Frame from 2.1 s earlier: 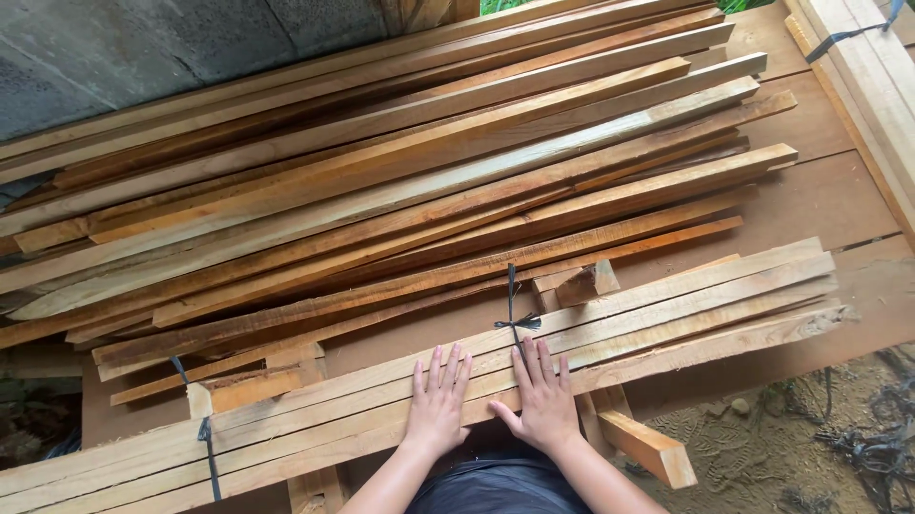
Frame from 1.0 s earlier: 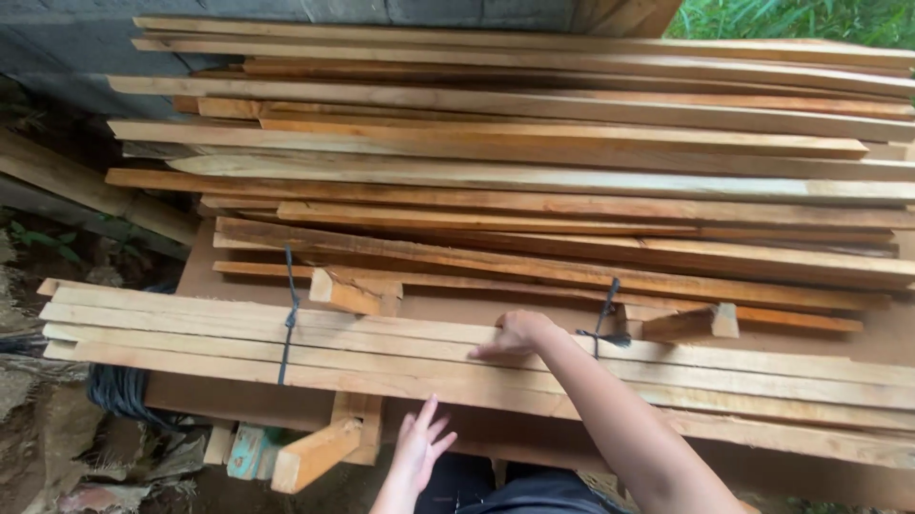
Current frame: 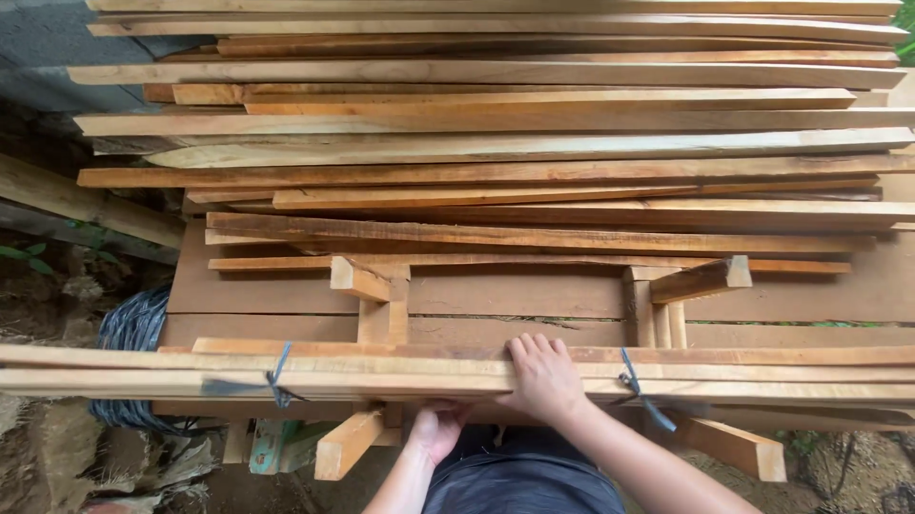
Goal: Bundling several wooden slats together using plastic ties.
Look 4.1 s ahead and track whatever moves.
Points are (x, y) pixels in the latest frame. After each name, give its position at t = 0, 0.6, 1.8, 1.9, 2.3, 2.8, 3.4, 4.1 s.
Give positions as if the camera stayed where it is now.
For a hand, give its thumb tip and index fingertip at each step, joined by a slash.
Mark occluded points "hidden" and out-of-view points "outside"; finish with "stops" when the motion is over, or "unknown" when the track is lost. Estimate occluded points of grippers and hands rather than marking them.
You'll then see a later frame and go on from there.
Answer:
tied bundle of wooden slats: (457, 376) (494, 402) (513, 410) (516, 409) (517, 409) (492, 402) (487, 405) (459, 408)
left hand: (453, 403)/(454, 393) (569, 459)/(564, 474) (706, 376)/(669, 383) (706, 378)/(670, 376) (602, 416)/(588, 346) (512, 414)/(525, 368) (522, 428)/(526, 372) (225, 424)/(175, 419)
right hand: (497, 402)/(514, 351) (574, 437)/(573, 423) (696, 391)/(648, 381) (697, 393)/(656, 381) (633, 452)/(647, 435) (565, 427)/(576, 375) (569, 429)/(578, 381) (347, 389)/(360, 347)

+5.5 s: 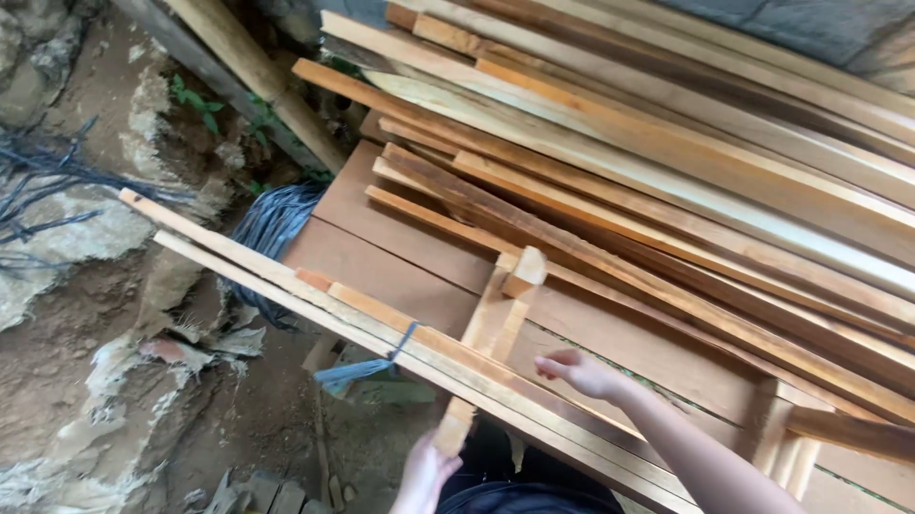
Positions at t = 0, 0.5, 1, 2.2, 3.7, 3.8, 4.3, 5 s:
tied bundle of wooden slats: (550, 425) (552, 429) (572, 401) (578, 410) (620, 427) (618, 421) (599, 415) (593, 417)
left hand: (440, 433)/(449, 425) (571, 421)/(560, 416) (557, 403)/(553, 407) (780, 470)/(757, 430) outside/(780, 445) outside/(768, 434) (622, 483)/(666, 404) (653, 481)/(660, 406)
right hand: (537, 361)/(538, 372) (567, 400)/(565, 420) (583, 383)/(602, 398) outside outside/(726, 491) outside/(706, 511) (655, 503)/(710, 414) (640, 458)/(675, 399)

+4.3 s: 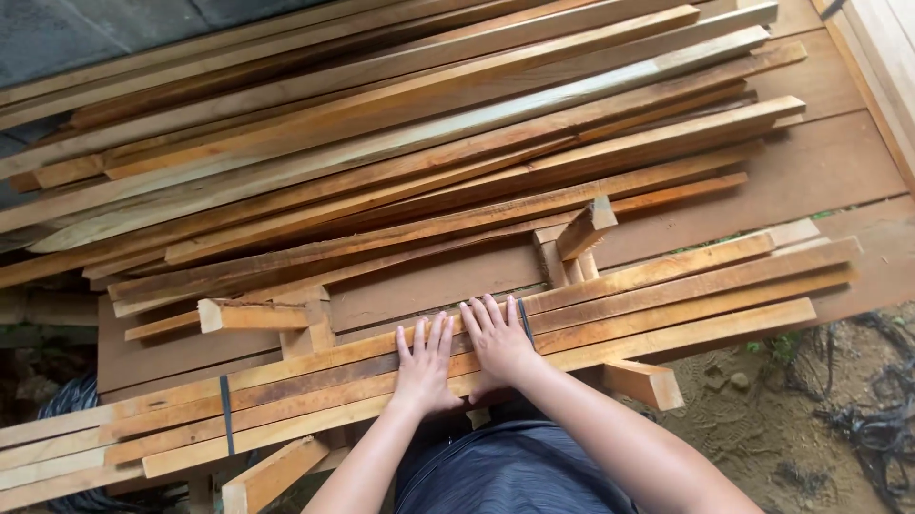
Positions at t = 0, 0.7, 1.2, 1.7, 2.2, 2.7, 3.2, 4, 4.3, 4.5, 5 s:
tied bundle of wooden slats: (393, 371) (385, 377) (370, 378) (347, 398) (343, 400) (326, 384) (395, 380) (382, 395) (369, 412) (372, 413) (405, 405)
left hand: (460, 403)/(445, 319) (456, 388)/(428, 328) (103, 485)/(101, 513) (195, 444)/(237, 429) (196, 442)/(232, 431) (258, 481)/(282, 469) (397, 422)/(406, 411) (399, 418)/(397, 397) (422, 443)/(429, 442) (456, 402)/(458, 414) (579, 337)/(550, 356)
right hand: (472, 402)/(467, 304) (437, 379)/(439, 313) (231, 414)/(236, 367) (198, 415)/(250, 380) (196, 420)/(245, 386) (273, 391)/(270, 351) (404, 358)/(429, 330) (408, 423)/(416, 368) (404, 432)/(410, 372) (467, 403)/(470, 397) (589, 349)/(559, 343)

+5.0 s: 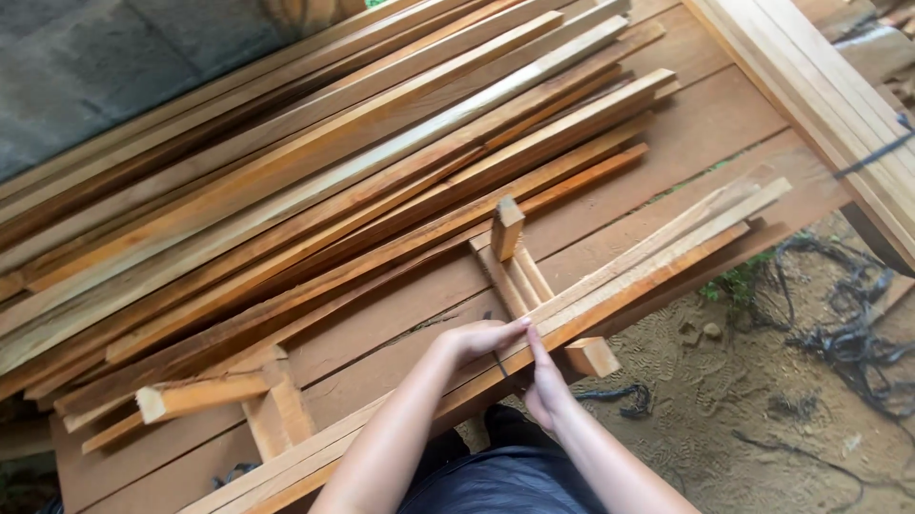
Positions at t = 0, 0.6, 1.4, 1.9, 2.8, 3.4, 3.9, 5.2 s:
tied bundle of wooden slats: (379, 433) (377, 426) (359, 439) (361, 432) (350, 443) (356, 440) (341, 450) (375, 436)
left hand: (528, 323)/(511, 349) (529, 314)/(521, 324) (404, 431)/(396, 384) (414, 439)/(393, 385) (398, 446)/(365, 405) outside outside/(235, 511) (338, 434)/(364, 428)
right hand: (537, 331)/(515, 333) (542, 329)/(512, 328) (468, 409)/(461, 358) (461, 421)/(442, 357) (420, 442)/(421, 368) outside/(223, 471) (195, 498)/(246, 500) (373, 397)/(408, 409)

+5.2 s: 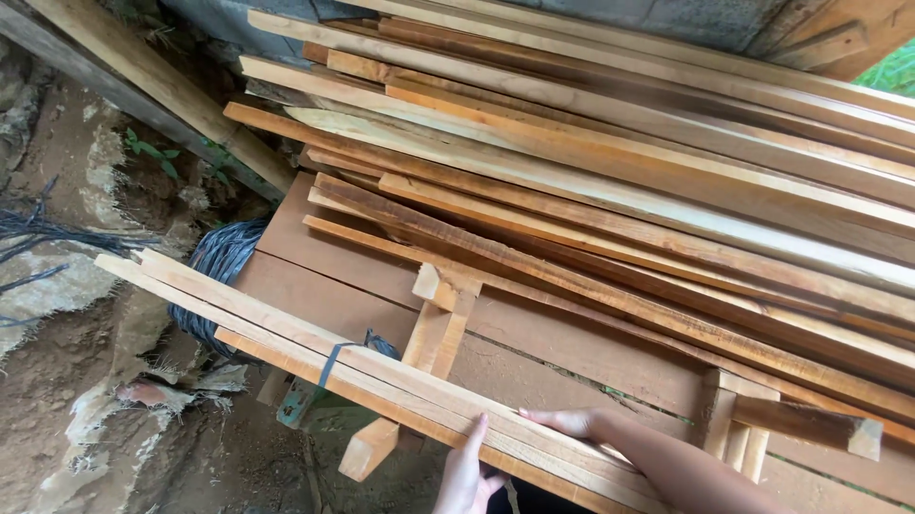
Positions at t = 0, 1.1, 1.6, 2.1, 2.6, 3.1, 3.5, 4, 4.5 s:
tied bundle of wooden slats: (493, 435) (505, 405) (510, 416) (537, 429) (540, 426) (525, 418) (522, 418) (512, 413) (507, 413)
left hand: (482, 416)/(489, 419) (481, 419)/(486, 436) (712, 458)/(685, 415) (722, 476)/(679, 451) (722, 460)/(680, 448) (717, 436)/(691, 405) (578, 440)/(573, 392) (562, 435)/(564, 406) (563, 420)/(561, 399)
right hand: (521, 408)/(521, 433) (529, 404)/(561, 381) outside outside/(680, 479) outside/(697, 487) outside/(660, 497) (612, 414)/(636, 397) (561, 381)/(569, 391) (551, 372)/(559, 367)

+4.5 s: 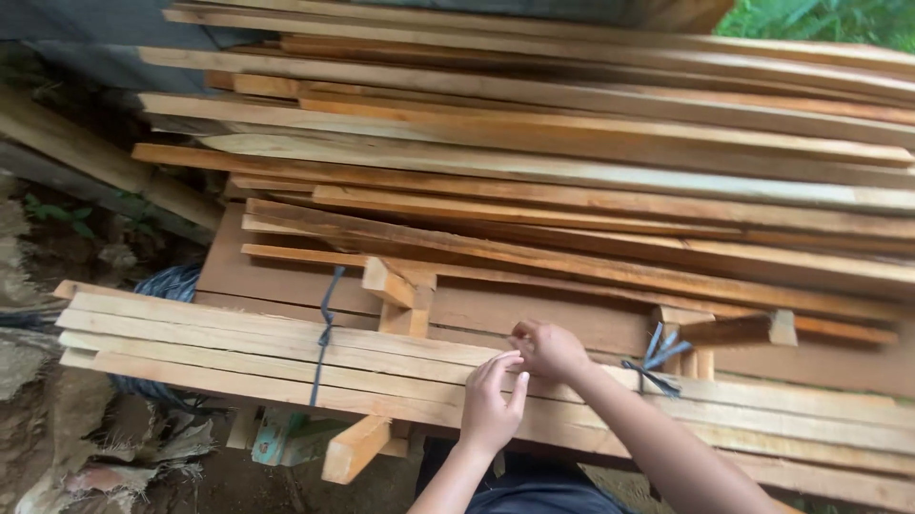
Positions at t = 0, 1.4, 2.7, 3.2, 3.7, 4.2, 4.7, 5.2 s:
tied bundle of wooden slats: (479, 388) (443, 396) (475, 396) (478, 394) (510, 397) (661, 509) outside outside
left hand: (528, 378)/(523, 360) (265, 384)/(290, 385) (412, 416)/(424, 414) (413, 415)/(425, 409) (427, 439)/(421, 419) outside/(507, 506) outside/(758, 498) outside
right hand: (513, 341)/(520, 337) (285, 336)/(323, 327) (560, 388)/(566, 365) (559, 396)/(567, 359) (638, 406)/(630, 332) outside/(882, 441) outside outside

